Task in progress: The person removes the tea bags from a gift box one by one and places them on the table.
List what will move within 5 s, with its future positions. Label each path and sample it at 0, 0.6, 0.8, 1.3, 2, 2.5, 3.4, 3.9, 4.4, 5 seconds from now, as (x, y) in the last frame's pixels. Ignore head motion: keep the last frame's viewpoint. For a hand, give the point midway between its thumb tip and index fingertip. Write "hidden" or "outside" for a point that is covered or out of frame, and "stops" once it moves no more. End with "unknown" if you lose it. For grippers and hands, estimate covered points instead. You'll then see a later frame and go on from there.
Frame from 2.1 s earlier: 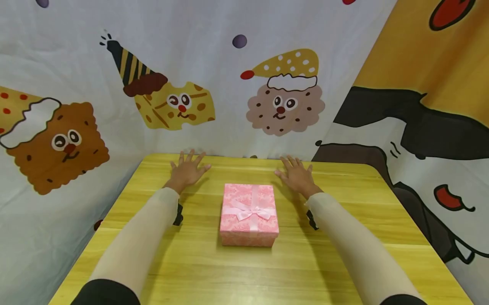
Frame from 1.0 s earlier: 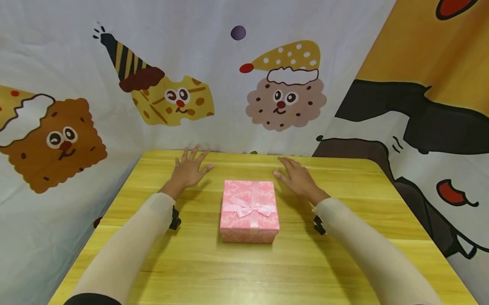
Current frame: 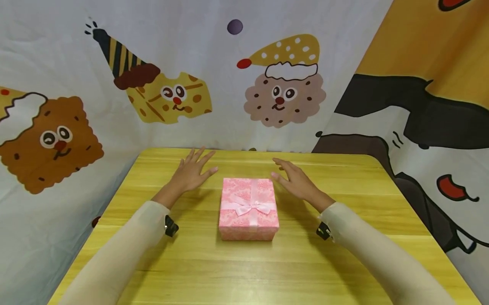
right hand: (274, 166) (271, 170) (270, 171) (269, 173) (267, 179) (266, 185) (266, 192) (266, 191) (266, 191) (267, 187)

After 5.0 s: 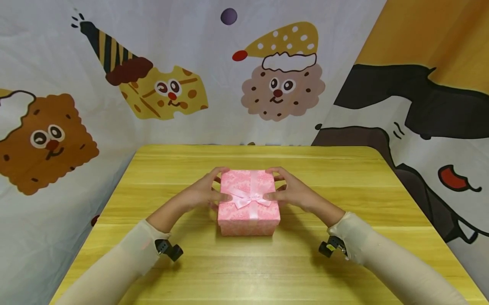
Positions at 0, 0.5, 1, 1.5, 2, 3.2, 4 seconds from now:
pink gift box lid with bow: (248, 196) (248, 191) (242, 185) (228, 182) (211, 182) (174, 184) (166, 188)
left hand: (231, 183) (231, 177) (225, 170) (211, 167) (195, 167) (158, 170) (152, 176)
right hand: (266, 183) (266, 179) (261, 172) (247, 169) (231, 168) (195, 169) (184, 175)

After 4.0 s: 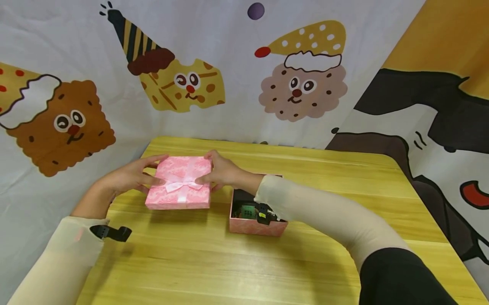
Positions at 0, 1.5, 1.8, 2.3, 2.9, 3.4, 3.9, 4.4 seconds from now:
pink gift box lid with bow: (180, 181) (181, 191) stops
left hand: (167, 169) (170, 179) (170, 181) (168, 182) (167, 179) (174, 171) (185, 166) (196, 163)
right hand: (199, 169) (192, 179) (191, 181) unknown

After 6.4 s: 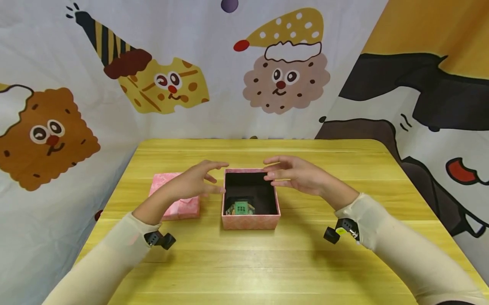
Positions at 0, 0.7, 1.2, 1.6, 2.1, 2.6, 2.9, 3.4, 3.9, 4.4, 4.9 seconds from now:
left hand: (228, 178) (233, 189) stops
right hand: (268, 169) (266, 175) (264, 177) (253, 181) (241, 187) (234, 191) (235, 191) (239, 192) (239, 192) (234, 205) (235, 196)

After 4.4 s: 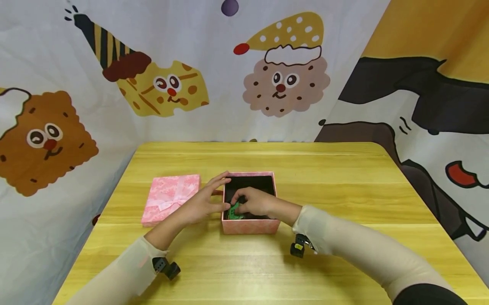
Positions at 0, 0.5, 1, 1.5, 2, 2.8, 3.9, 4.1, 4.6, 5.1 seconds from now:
green-label tea bag: (237, 210) (240, 205) (242, 203) (261, 185) (287, 171) (300, 171) (297, 172) stops
right hand: (234, 209) (235, 200) (237, 195) (259, 173) (287, 160) (302, 161) (300, 164) (301, 163) (306, 157) (303, 158)

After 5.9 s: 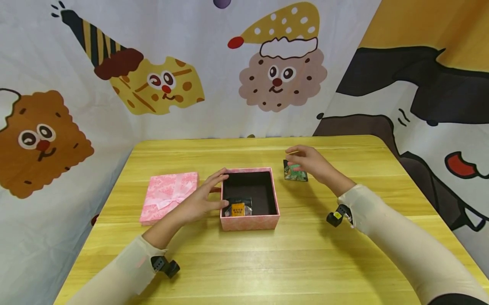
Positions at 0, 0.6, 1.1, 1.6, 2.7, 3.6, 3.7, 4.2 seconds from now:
right hand: (287, 154) (275, 159) (263, 166) (248, 175) (232, 186) (235, 190) (234, 191) (231, 202)

